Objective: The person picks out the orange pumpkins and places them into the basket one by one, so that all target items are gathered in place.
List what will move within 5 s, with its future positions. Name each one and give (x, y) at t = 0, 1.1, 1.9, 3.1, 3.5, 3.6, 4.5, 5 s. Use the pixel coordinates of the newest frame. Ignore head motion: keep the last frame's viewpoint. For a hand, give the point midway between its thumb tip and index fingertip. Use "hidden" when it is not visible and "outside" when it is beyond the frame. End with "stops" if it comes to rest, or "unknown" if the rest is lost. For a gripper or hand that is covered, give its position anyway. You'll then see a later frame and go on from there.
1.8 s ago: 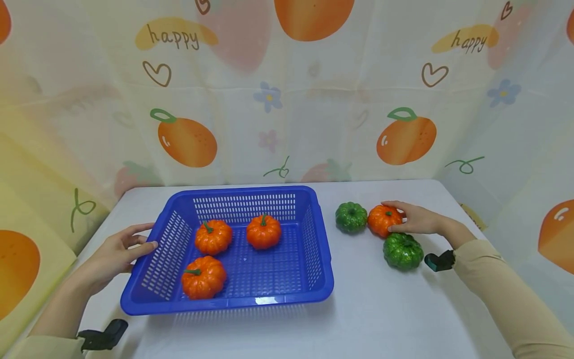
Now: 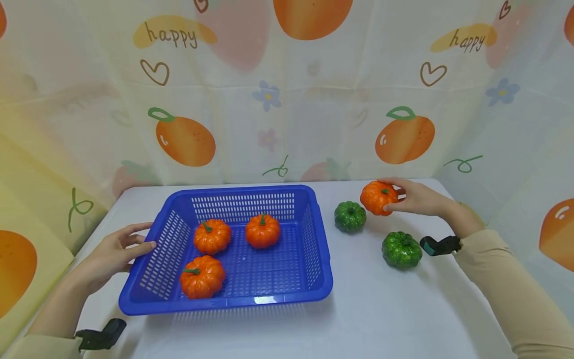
orange pumpkin: (378, 197) (356, 191) (329, 190) (291, 204) (279, 210) (278, 213) (256, 233) (253, 248)
right hand: (374, 194) (351, 188) (324, 186) (285, 202) (274, 208) (272, 210) (250, 231) (245, 247)

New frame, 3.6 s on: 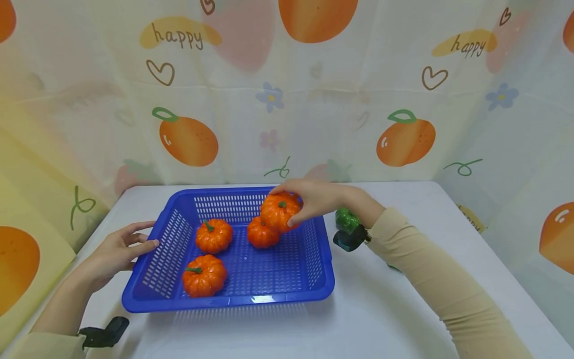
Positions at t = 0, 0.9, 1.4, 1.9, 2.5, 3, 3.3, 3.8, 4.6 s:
orange pumpkin: (281, 212) (259, 233) (256, 248) (257, 257) (259, 265) (259, 268) (259, 269) (260, 270) hidden
right hand: (275, 210) (253, 231) (248, 246) (248, 255) (250, 262) stops

